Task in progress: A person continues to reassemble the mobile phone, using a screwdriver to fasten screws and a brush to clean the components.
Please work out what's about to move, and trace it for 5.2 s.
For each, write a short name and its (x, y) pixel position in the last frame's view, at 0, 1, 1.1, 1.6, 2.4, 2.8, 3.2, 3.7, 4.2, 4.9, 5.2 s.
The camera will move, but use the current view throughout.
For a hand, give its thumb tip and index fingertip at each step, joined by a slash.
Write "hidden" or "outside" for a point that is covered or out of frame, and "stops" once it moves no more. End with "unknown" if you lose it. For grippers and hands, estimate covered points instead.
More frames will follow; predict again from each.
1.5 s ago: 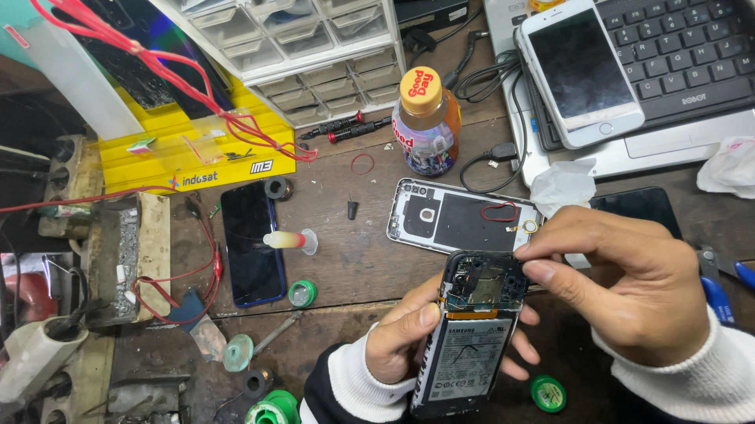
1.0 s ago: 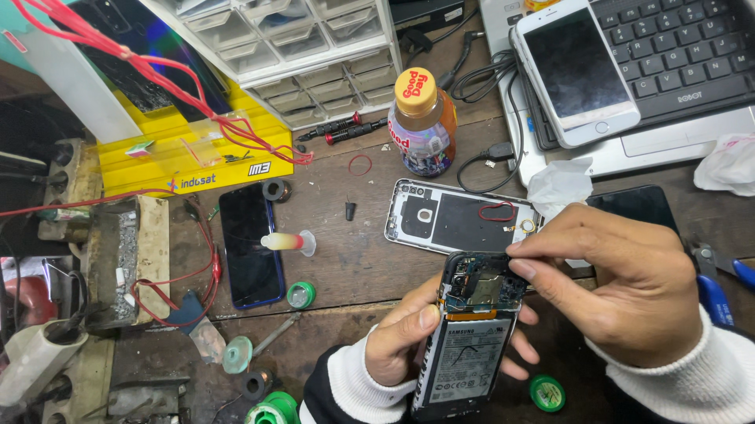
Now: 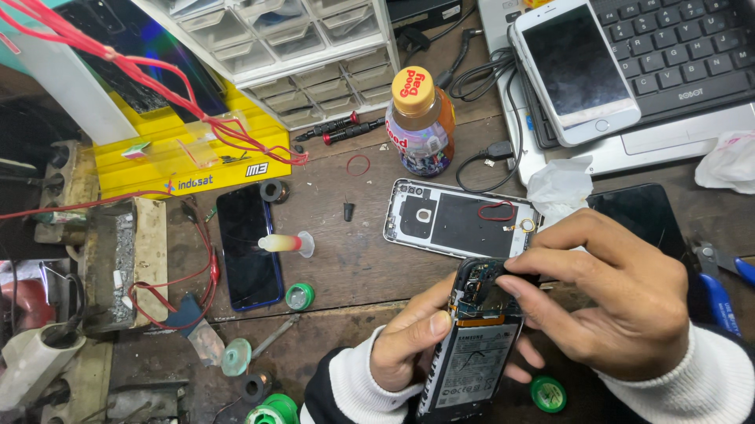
opened Samsung phone with exposed battery: (472, 339) (475, 342) (474, 342) (477, 356) (480, 356) (483, 354) (476, 347) (469, 340) (464, 336) (469, 342) (469, 345)
left hand: (449, 327)/(512, 296) (452, 331)/(520, 297) (453, 329)/(518, 302) (456, 344)/(528, 334) (460, 340)/(535, 343) (464, 337)/(539, 359) (450, 329)/(535, 347) (442, 317)/(523, 323) (448, 313)/(510, 285) (452, 320)/(512, 301) (454, 321)/(521, 297)
right hand: (504, 281)/(516, 267) (505, 286)/(518, 274) (507, 284)/(516, 273) (521, 303)/(496, 288) (506, 300)/(496, 291) (500, 315)/(483, 282) (512, 300)/(483, 258) (505, 291)/(501, 253) (500, 288)/(512, 269) (516, 295)/(521, 295) (516, 299)/(527, 290)

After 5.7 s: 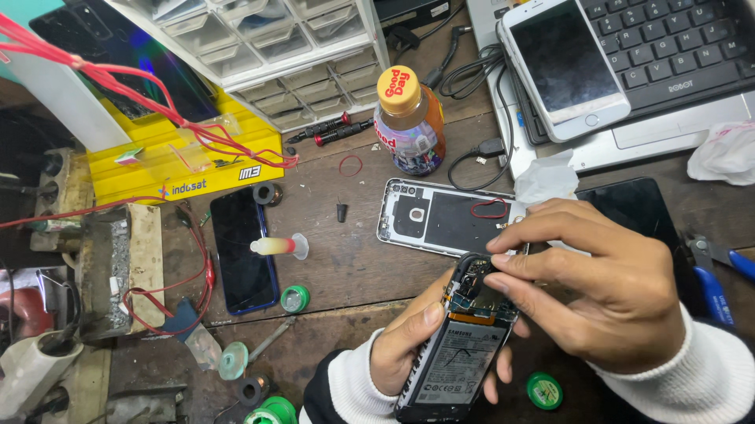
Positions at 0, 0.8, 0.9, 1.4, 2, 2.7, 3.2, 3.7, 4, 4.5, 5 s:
opened Samsung phone with exposed battery: (460, 337) (461, 348) (460, 349) (459, 349) (451, 347) (439, 328) (450, 335) (460, 345) (465, 344) (385, 300) (359, 289)
left hand: (444, 316)/(505, 289) (428, 330)/(506, 305) (427, 332)/(505, 304) (424, 334)/(508, 318) (413, 333)/(503, 315) (398, 299)/(492, 296) (418, 318)/(496, 299) (439, 324)/(509, 310) (447, 321)/(521, 322) (334, 278)/(422, 266) (309, 278)/(399, 252)
right hand: (491, 278)/(504, 278) (533, 264)/(494, 273) (528, 279)/(499, 282) (516, 282)/(490, 286) (518, 292)/(513, 293) (502, 276)/(485, 259) (513, 268)/(485, 241) (499, 288)/(488, 284) (485, 299)/(485, 275) (553, 205)/(541, 185) (486, 312)/(481, 292)

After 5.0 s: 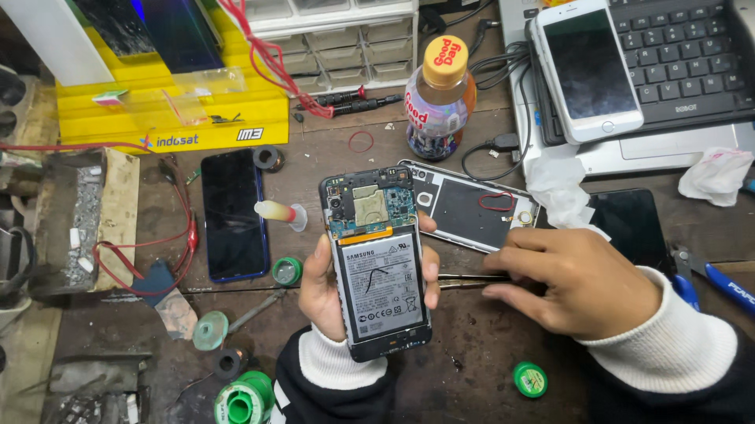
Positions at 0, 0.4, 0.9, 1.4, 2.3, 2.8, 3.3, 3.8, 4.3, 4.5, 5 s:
opened Samsung phone with exposed battery: (376, 261) (383, 261) (389, 245) (422, 224) (344, 243) (350, 251) (354, 250) (376, 254) stops
blue-handled screwdriver: (750, 185) (750, 185) (750, 185) (750, 185) (750, 185) (751, 185) (751, 185) (696, 175) (628, 162) (553, 203) (582, 179)
left hand: (326, 244)/(420, 229) (332, 244)/(424, 225) (345, 226)/(422, 199) (396, 199)/(449, 187) (289, 228)/(358, 186) (297, 238)/(377, 198) (303, 232)/(384, 201) (330, 239)/(424, 215) (330, 234)/(414, 209) (328, 234)/(409, 203) (327, 232)/(411, 203)
right hand: (491, 299)/(488, 280) (492, 292)/(492, 276) (621, 169)/(619, 178) (542, 224)/(543, 222) (530, 229)/(537, 211) (668, 160)/(670, 153) (724, 197)/(734, 186) unknown

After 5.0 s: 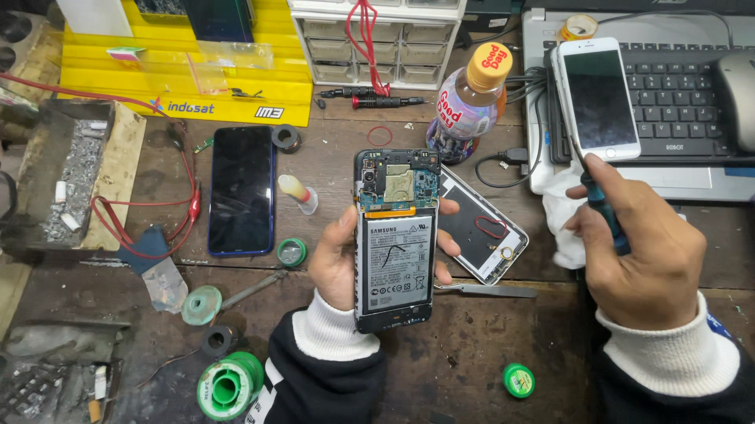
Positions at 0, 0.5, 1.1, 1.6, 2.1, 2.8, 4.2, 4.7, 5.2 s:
opened Samsung phone with exposed battery: (395, 240) (403, 242) (405, 242) (417, 265) (433, 291) (428, 286) (421, 268) stops
blue-handled screwdriver: (597, 198) (586, 205) (558, 225) (592, 215) (567, 224) (567, 224) (597, 229) (591, 236) (581, 238)
left hand: (352, 216)/(436, 200) (361, 220)/(449, 211) (362, 221)/(448, 210) (384, 242)/(457, 185) (407, 284)/(471, 188) (398, 281)/(477, 197) (404, 247)/(448, 181) (409, 248)/(453, 184) (416, 247)/(455, 186)
right hand: (592, 212)/(587, 172) (597, 224)/(606, 203) (581, 229)/(566, 226) (616, 234)/(613, 208) (595, 244)/(591, 220) (593, 243)/(588, 218) (632, 253)/(650, 233) (628, 258)/(643, 237) (611, 257)/(629, 239)

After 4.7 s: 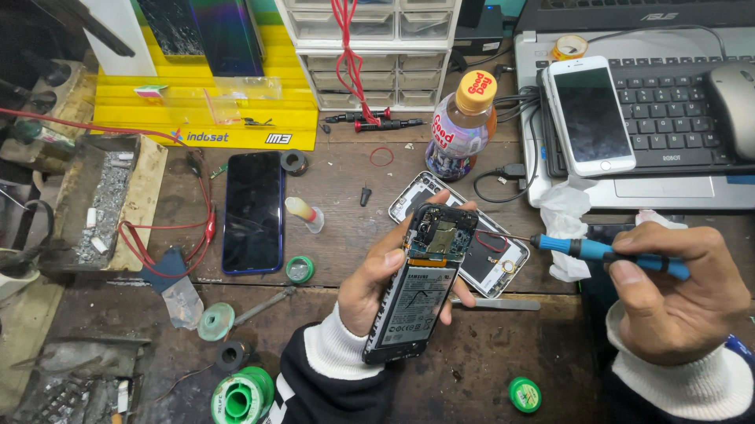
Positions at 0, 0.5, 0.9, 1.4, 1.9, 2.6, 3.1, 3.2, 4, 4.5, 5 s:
blue-handled screwdriver: (584, 249) (573, 250) (564, 244) (563, 242) (563, 241) (559, 245) (556, 247) (558, 243) (554, 253) (555, 258) (556, 260)
left hand: (405, 264)/(449, 201) (412, 262)/(451, 203) (415, 258)/(448, 199) (416, 259)/(449, 200) (415, 258)/(449, 199) (416, 258)/(450, 200) (415, 260)/(449, 200) (416, 260)/(449, 200) (422, 265)/(455, 205) (428, 267)/(459, 207) (428, 269)/(460, 209)
right hand: (624, 269)/(638, 248) (607, 269)/(624, 250) (591, 258)/(604, 245) (584, 258)/(598, 241) (583, 256)/(595, 237) (572, 257)/(582, 239) (572, 255)/(572, 241) (572, 257)/(579, 231) (564, 253)/(577, 224) (551, 257)/(558, 250) (549, 264)/(548, 255)

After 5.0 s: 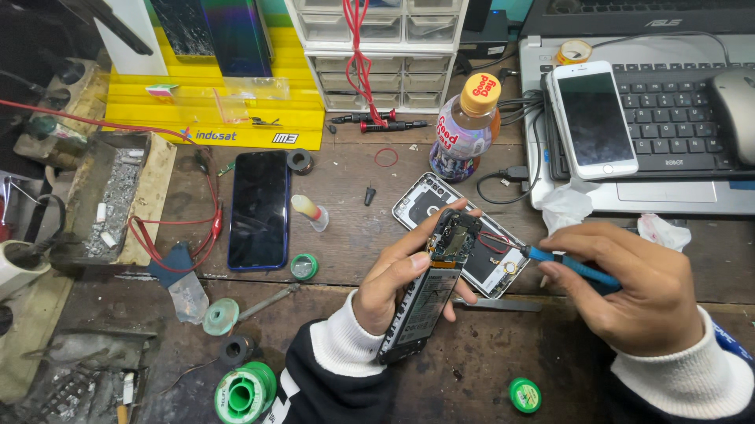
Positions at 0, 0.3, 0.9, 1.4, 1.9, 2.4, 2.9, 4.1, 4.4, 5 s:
opened Samsung phone with exposed battery: (431, 286) (431, 287) (435, 289) (435, 291) (433, 291) (432, 292) (414, 279) (413, 278) (416, 283) (434, 307)
blue-handled screwdriver: (557, 260) (553, 263) (552, 265) (551, 265) (548, 266) (546, 265) (573, 248) (547, 257) (573, 242) (580, 256)
left hand: (431, 267)/(462, 209) (431, 267)/(462, 210) (438, 274)/(471, 215) (443, 276)/(474, 220) (441, 276)/(473, 219) (444, 280)/(477, 223) (402, 257)/(446, 202) (397, 256)/(436, 197) (404, 263)/(446, 197) (416, 297)/(480, 219)
right hand: (550, 264)/(549, 256) (545, 267)/(545, 258) (539, 272)/(546, 261) (540, 271)/(545, 260) (539, 273)/(541, 261) (538, 277)/(537, 260) (568, 258)/(570, 243) (545, 271)/(554, 249) (571, 256)/(594, 239) (577, 273)/(610, 263)

